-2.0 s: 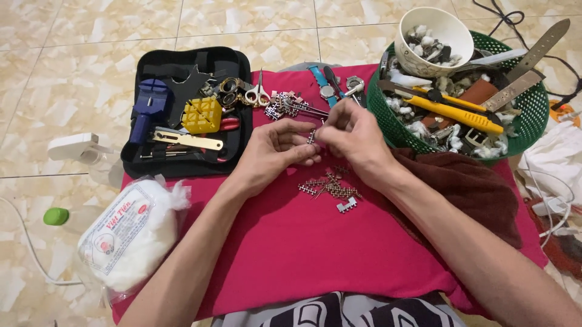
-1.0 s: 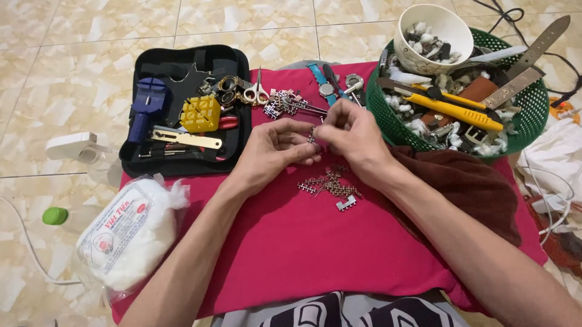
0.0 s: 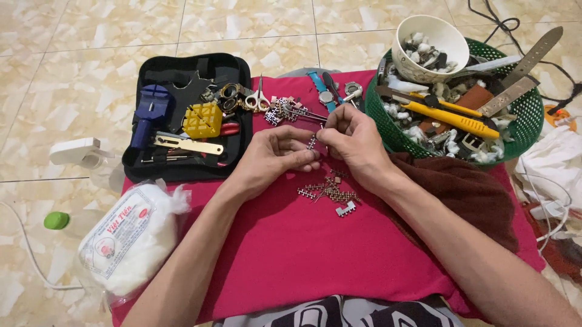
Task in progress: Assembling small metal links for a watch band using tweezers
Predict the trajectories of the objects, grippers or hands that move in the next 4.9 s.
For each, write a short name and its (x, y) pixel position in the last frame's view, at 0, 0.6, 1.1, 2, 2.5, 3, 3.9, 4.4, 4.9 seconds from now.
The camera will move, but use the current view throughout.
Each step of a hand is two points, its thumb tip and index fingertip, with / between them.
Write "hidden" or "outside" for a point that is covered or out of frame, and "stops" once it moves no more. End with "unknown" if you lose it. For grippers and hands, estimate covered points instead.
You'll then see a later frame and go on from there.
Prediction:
small silver watch band link segment: (312, 142) (311, 142) (305, 136) (306, 137) (306, 138) (306, 137) (305, 129) stops
left hand: (310, 156)/(312, 135) (310, 153)/(312, 134) (297, 134)/(304, 122) (299, 136)/(303, 124) (298, 137)/(302, 127) (299, 137)/(303, 128) (296, 133)/(300, 123) (293, 130)/(294, 120) (294, 132)/(295, 121)
right hand: (321, 135)/(327, 130) (317, 137)/(317, 129) (315, 140)/(311, 133) (313, 140)/(316, 130) (316, 137)/(323, 128) (315, 141)/(321, 133) (319, 130)/(317, 122) (317, 130)/(316, 118) (322, 125)/(317, 116)

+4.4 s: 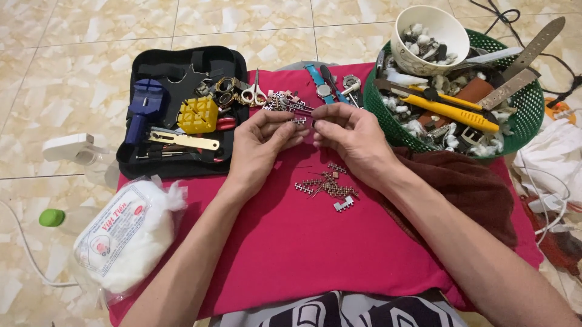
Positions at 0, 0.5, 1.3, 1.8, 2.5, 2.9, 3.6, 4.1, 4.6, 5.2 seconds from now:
small silver watch band link segment: (298, 120) (300, 122) (296, 120) (289, 135) (281, 157) stops
small white-handled scissors: (256, 89) (256, 89) (256, 89) (256, 89) (256, 89) (256, 89) (248, 96) (280, 123) (309, 134) (308, 135)
small dark piece of sandpaper: hidden (317, 123) (304, 132) (311, 122) hidden hidden hidden hidden (293, 112) (287, 116)
left hand: (290, 125)/(292, 115) (291, 127)/(293, 116) (297, 129)/(291, 121) (291, 130)/(289, 123) (299, 125)/(300, 123) (273, 113)/(270, 112) (251, 115)/(246, 106) (259, 115)/(255, 106) (294, 116)/(289, 107) (284, 116)/(280, 105)
right hand: (315, 124)/(313, 112) (320, 120)/(315, 110) (311, 128)/(314, 119) (323, 123)/(317, 115) (328, 130)/(316, 127) (305, 130)/(299, 124) (250, 105)/(247, 100) (289, 133)/(288, 127) (319, 143)/(309, 145) (311, 149)/(315, 108)

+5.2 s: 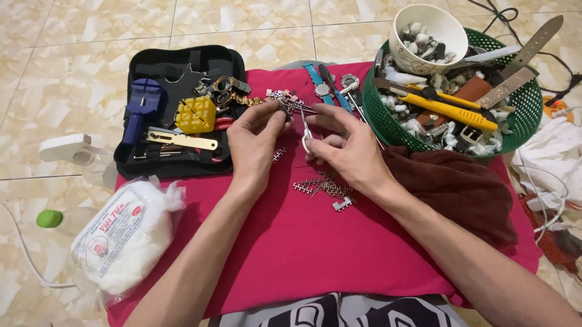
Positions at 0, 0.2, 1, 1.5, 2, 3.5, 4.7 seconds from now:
right hand: (309, 147)/(313, 105) (310, 149)/(312, 107) (309, 156)/(302, 127) (308, 162)/(300, 130) (309, 161)/(301, 132) (309, 160)/(301, 130) (310, 152)/(303, 128)

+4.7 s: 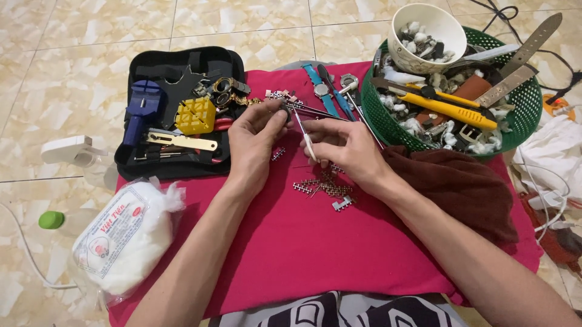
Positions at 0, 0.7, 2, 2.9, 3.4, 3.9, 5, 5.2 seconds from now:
small white-handled scissors: (305, 135) (304, 138) (335, 117) (338, 120) (334, 100) stops
small dark piece of sandpaper: (286, 112) (288, 112) (288, 114) (289, 112) (306, 119) (315, 119) (313, 135) (322, 132)
left hand: (283, 114)/(279, 101) (286, 116)/(281, 103) (287, 114)/(281, 100) (283, 112)/(281, 103) (301, 126)/(299, 115) (309, 126)/(308, 107) (290, 126)/(300, 122) (282, 130)/(290, 119)
right hand: (308, 152)/(302, 128) (309, 157)/(302, 132) (342, 123)/(333, 108) (345, 124)/(338, 115) (319, 126)/(312, 113) (324, 119)/(323, 110) (320, 137)/(317, 141) (329, 135)/(324, 139)

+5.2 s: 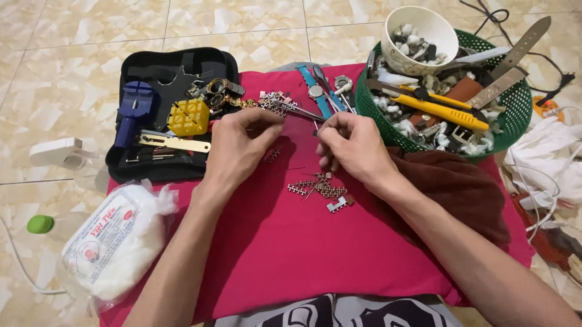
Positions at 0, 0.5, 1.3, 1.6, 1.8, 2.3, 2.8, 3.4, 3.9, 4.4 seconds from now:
small silver watch band link segment: (273, 155) (273, 155) (289, 139) (295, 133) (296, 134) (302, 138) (300, 140) (304, 128) stops
small dark piece of sandpaper: (316, 133) (300, 139) (296, 140) (298, 135) (300, 135) hidden hidden hidden hidden hidden
left hand: (277, 130)/(285, 119) (276, 135)/(276, 133) (287, 144)/(289, 137) (289, 135)/(294, 129) (287, 133)/(290, 124) (294, 138)/(293, 132) (293, 138)/(292, 131) (295, 127)/(296, 117) (295, 132)/(297, 121) (295, 132)/(297, 121)
right hand: (324, 135)/(319, 140) (308, 142)/(303, 142) (305, 142)/(302, 141) (308, 136)/(303, 133) (309, 137)/(305, 134) (313, 138)/(312, 145) (311, 141)/(309, 150) (315, 130)/(311, 138) (314, 131)/(312, 140) (312, 135)/(310, 138)

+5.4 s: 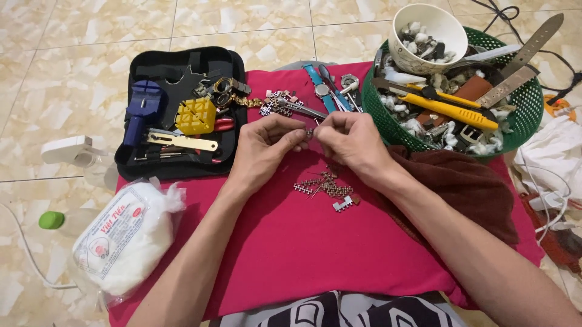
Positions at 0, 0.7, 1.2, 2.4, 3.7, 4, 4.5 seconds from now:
small silver watch band link segment: (308, 134) (308, 133) (307, 131) (308, 132) (291, 117) (295, 120) (293, 115)
left hand: (300, 135)/(304, 123) (299, 134)/(302, 123) (298, 133)/(302, 122) (301, 133)/(301, 123) (295, 128)/(287, 113) stops
right hand: (319, 135)/(317, 141) (320, 131)/(319, 140) (318, 128)/(320, 137) (316, 128)/(319, 138) (311, 142)/(306, 124) (311, 135)/(309, 126) (310, 137)/(307, 117)

